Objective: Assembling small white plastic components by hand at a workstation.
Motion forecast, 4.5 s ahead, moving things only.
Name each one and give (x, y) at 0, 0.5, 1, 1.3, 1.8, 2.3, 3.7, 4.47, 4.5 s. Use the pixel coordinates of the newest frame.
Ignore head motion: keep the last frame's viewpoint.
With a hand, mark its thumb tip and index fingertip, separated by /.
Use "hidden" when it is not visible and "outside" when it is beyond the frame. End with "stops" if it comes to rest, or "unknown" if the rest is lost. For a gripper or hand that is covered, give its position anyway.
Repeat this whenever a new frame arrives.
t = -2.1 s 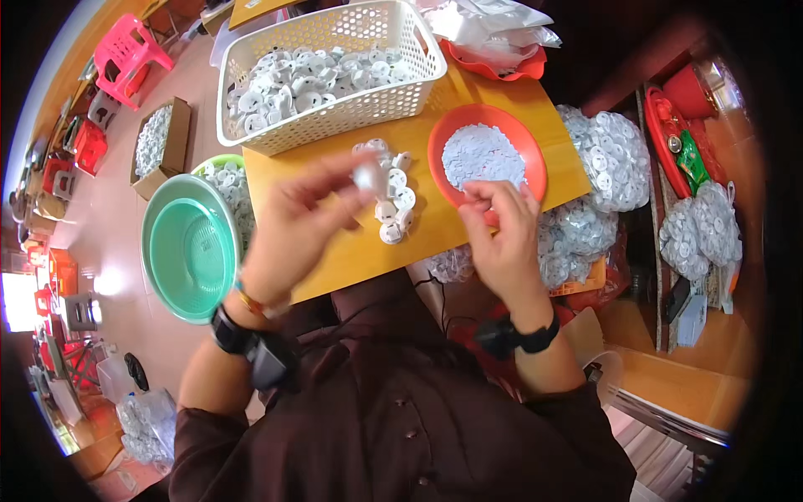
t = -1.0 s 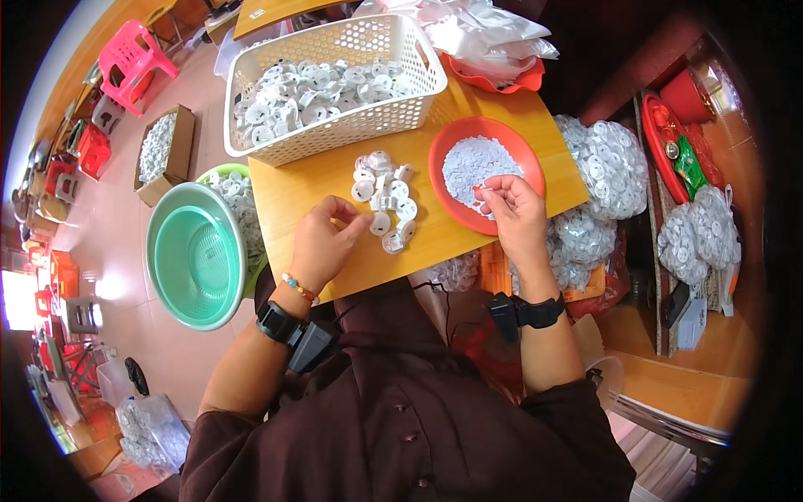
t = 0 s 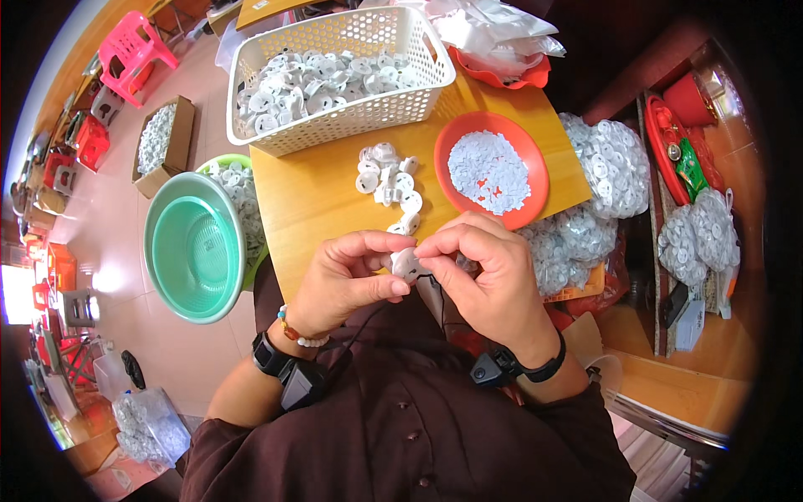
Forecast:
white round plastic part: (405, 264) (405, 266) (404, 268) (406, 267) (406, 265) (343, 110) hidden hidden hidden
white round plastic part: (366, 182) (366, 182) (366, 182) (366, 182) (366, 182) (366, 182) (400, 236) (425, 264) (426, 264)
left hand: (399, 289)/(406, 243) (409, 296)/(415, 248) (410, 295)/(415, 250) (414, 295)/(418, 251) (414, 293)/(419, 249) (352, 126)/(343, 97) (385, 237)/(392, 217) (413, 277)/(424, 250) (413, 277)/(424, 250)
right hand: (434, 256)/(434, 253) (435, 265)/(442, 246) (434, 266)/(442, 251) (429, 267)/(438, 253) (429, 270)/(436, 269) (477, 207)/(481, 201) (496, 187)/(497, 185) stops

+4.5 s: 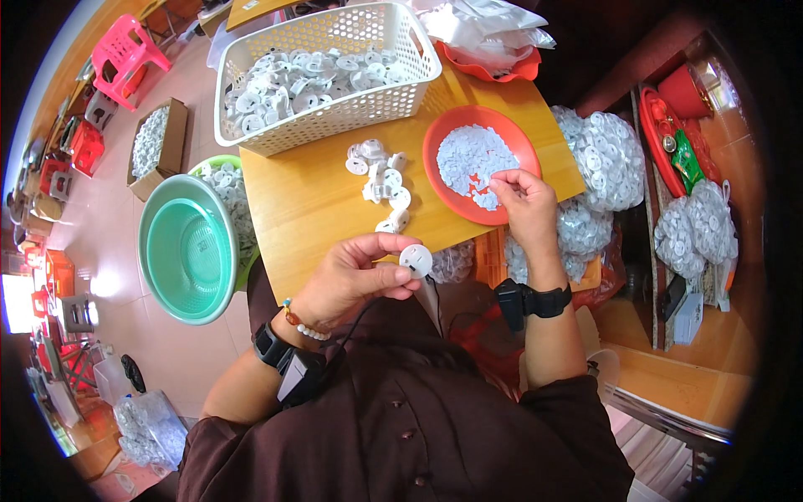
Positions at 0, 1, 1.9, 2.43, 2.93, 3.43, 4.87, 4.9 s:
white round plastic part: (415, 261) (398, 240) (405, 246) (409, 249) (414, 257) (412, 261) hidden hidden
tiny flat white insert: hidden hidden hidden (487, 185) (427, 256) (418, 260) hidden hidden
left hand: (403, 274)/(415, 246) (387, 254)/(395, 225) (394, 258)/(403, 231) (399, 262)/(408, 234) (397, 268)/(414, 240) (397, 267)/(416, 245) (358, 173)/(356, 154) (358, 173)/(356, 155)
right hand: (492, 184)/(492, 180) (496, 191)/(496, 188) (490, 181)/(489, 178) (493, 183)/(489, 181) (432, 255)/(438, 249) (431, 260)/(432, 252) (478, 180)/(478, 177) (479, 180)/(478, 178)

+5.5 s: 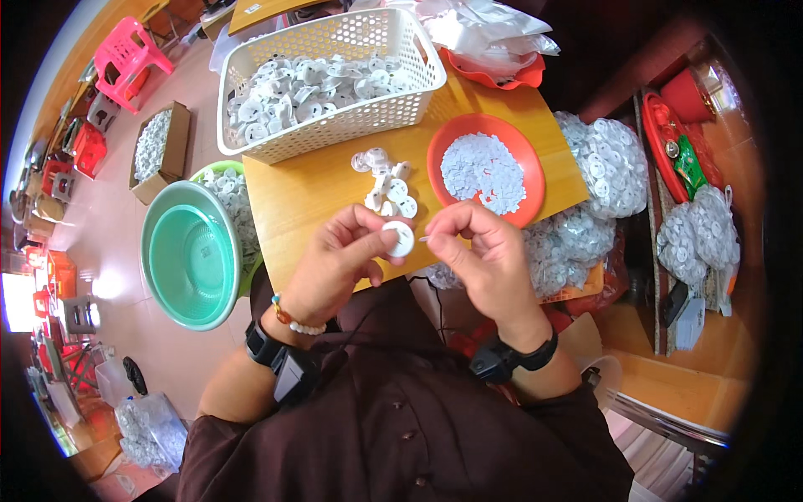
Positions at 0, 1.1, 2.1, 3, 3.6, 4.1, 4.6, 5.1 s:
white round plastic part: (398, 238) (418, 253) hidden hidden hidden hidden hidden hidden
white round plastic part: (374, 201) (374, 201) (374, 201) (362, 219) (412, 252) (412, 257) (408, 256) (405, 248)
left hand: (390, 234)/(383, 235) (409, 274)/(415, 240) (275, 99)/(261, 67) (348, 217)/(359, 206) (405, 270)/(414, 231) (405, 275)/(419, 242) (405, 274)/(418, 243) (406, 271)/(408, 228)
right hand: (433, 237)/(437, 236) (431, 265)/(441, 257) (481, 189)/(485, 180) (486, 194)/(484, 187) (435, 261)/(443, 260) (430, 262)/(441, 262) (427, 261)/(428, 257) (424, 253)/(431, 252)

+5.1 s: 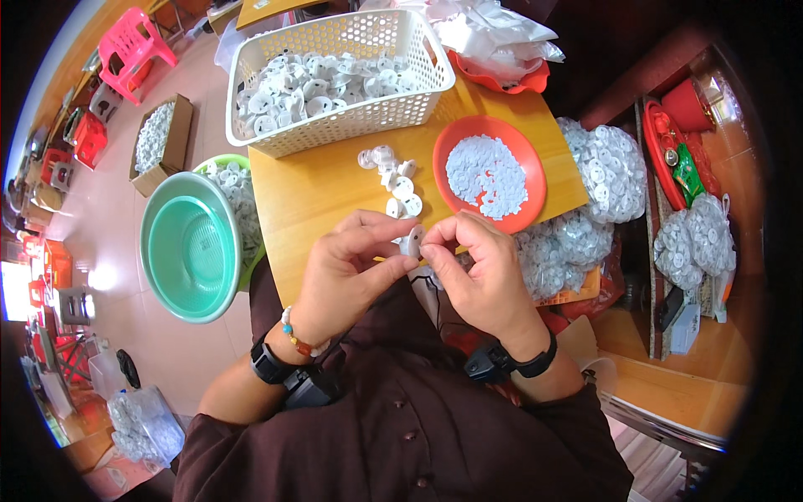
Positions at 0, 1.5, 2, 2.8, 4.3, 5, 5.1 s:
white round plastic part: (366, 159) (366, 159) (365, 163) (398, 225) (419, 247) stops
tiny flat white insert: hidden hidden hidden (454, 220) (435, 246) (430, 247) hidden
left hand: (411, 266)/(415, 224) (315, 79)/(298, 32) (362, 173)/(366, 143) (378, 230)/(393, 209) (411, 258)/(420, 223) stops
right hand: (430, 249)/(437, 248) (485, 194)/(493, 178) (486, 192)/(492, 193) (463, 220)/(459, 216) (444, 252)/(453, 250) stops

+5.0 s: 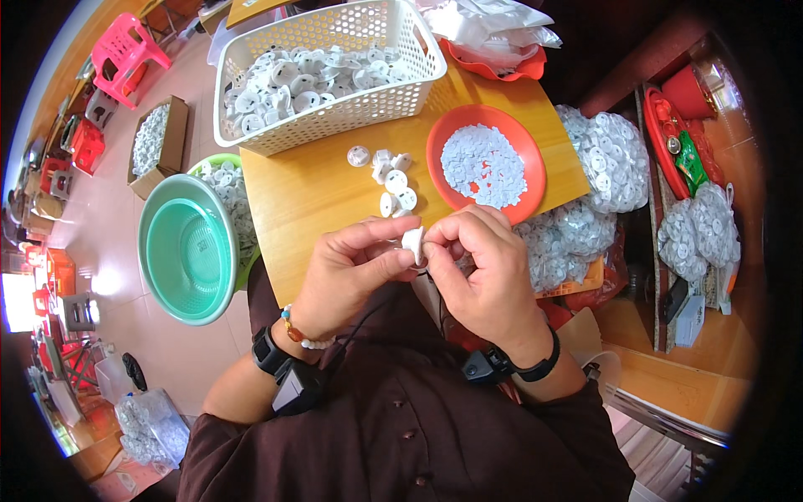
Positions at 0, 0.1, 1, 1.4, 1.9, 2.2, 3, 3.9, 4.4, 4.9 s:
white round plastic part: (358, 156) (358, 156) (358, 156) (352, 167) (384, 222) (412, 245) (418, 253) (421, 261) (423, 258) (369, 184)
tiny flat white insert: hidden hidden hidden hidden hidden hidden (490, 182) (427, 259) (431, 255) hidden
left hand: (408, 255)/(416, 221) (407, 252)/(414, 219) (340, 163)/(345, 131) (354, 171)/(356, 158) (368, 228)/(378, 205) (392, 248)/(407, 230) (397, 253)/(413, 236) (402, 260)/(420, 249) (403, 255)/(421, 244) (355, 191)/(364, 173)
right hand: (433, 248)/(443, 247) (434, 249)/(446, 246) (473, 185)/(476, 177) (482, 186)/(481, 183) (487, 188)/(487, 183) (496, 188)/(488, 174) (492, 184)/(495, 184) (435, 258)/(444, 256) (442, 259)/(450, 252) (454, 222)/(457, 207)

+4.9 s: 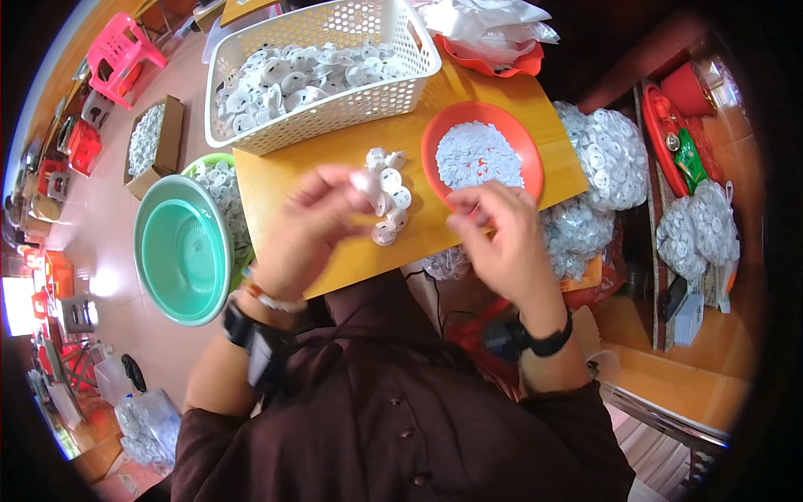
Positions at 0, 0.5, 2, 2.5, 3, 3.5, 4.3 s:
white round plastic part: (386, 204) (386, 204) (413, 250) (414, 247) (412, 243) (412, 245) hidden
left hand: (352, 192)/(361, 173) (371, 205)/(376, 182) (404, 270)/(414, 229) (404, 269)/(413, 228) (403, 265)/(411, 226) (407, 265)/(413, 228) (374, 190)/(382, 161)
right hand: (454, 223)/(457, 208) (472, 190)/(475, 182) (434, 255)/(438, 251) (438, 251)/(443, 249) (434, 257)/(444, 254) (432, 255)/(441, 249) (480, 181)/(484, 179)

